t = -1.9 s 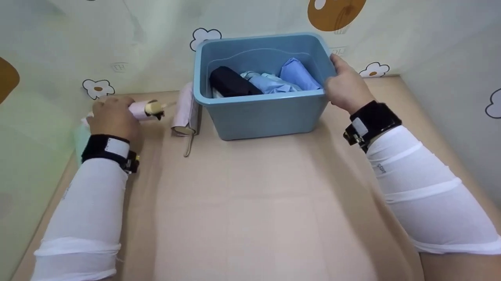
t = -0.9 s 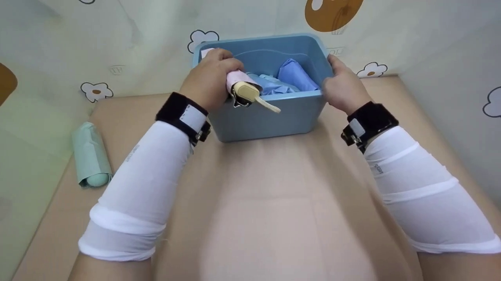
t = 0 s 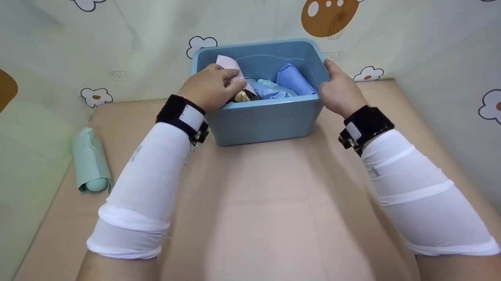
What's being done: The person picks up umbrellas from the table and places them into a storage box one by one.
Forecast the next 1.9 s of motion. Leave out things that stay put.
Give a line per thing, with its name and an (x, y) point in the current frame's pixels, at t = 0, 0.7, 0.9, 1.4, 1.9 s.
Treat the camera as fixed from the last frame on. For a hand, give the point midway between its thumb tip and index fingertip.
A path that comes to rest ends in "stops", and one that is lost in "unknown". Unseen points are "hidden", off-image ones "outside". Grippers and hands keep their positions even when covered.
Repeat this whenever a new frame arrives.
pink umbrella with yellow handle: (234, 77) (254, 80) stops
left hand: (238, 78) (244, 96) (245, 100) (238, 76) (187, 80)

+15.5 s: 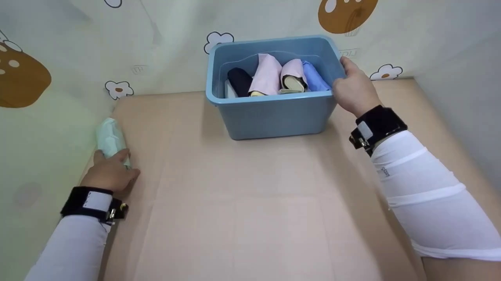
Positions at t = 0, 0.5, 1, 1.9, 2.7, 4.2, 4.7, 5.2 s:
mint green umbrella: (112, 144) (112, 144) (107, 142) (127, 109) (165, 83) (243, 55) (249, 63) (249, 64)
left hand: (129, 161) (125, 164) (119, 160) (133, 136) (170, 119) (239, 87) (245, 85) (249, 85)

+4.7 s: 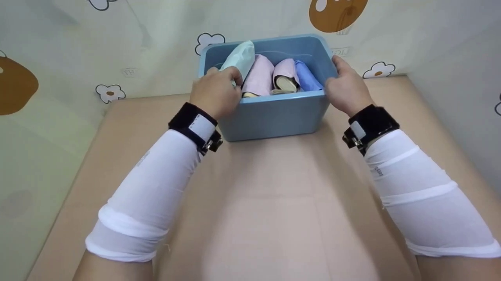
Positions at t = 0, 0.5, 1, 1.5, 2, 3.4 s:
left hand: (237, 87) (241, 87) (245, 86) (243, 78) (242, 78) unknown

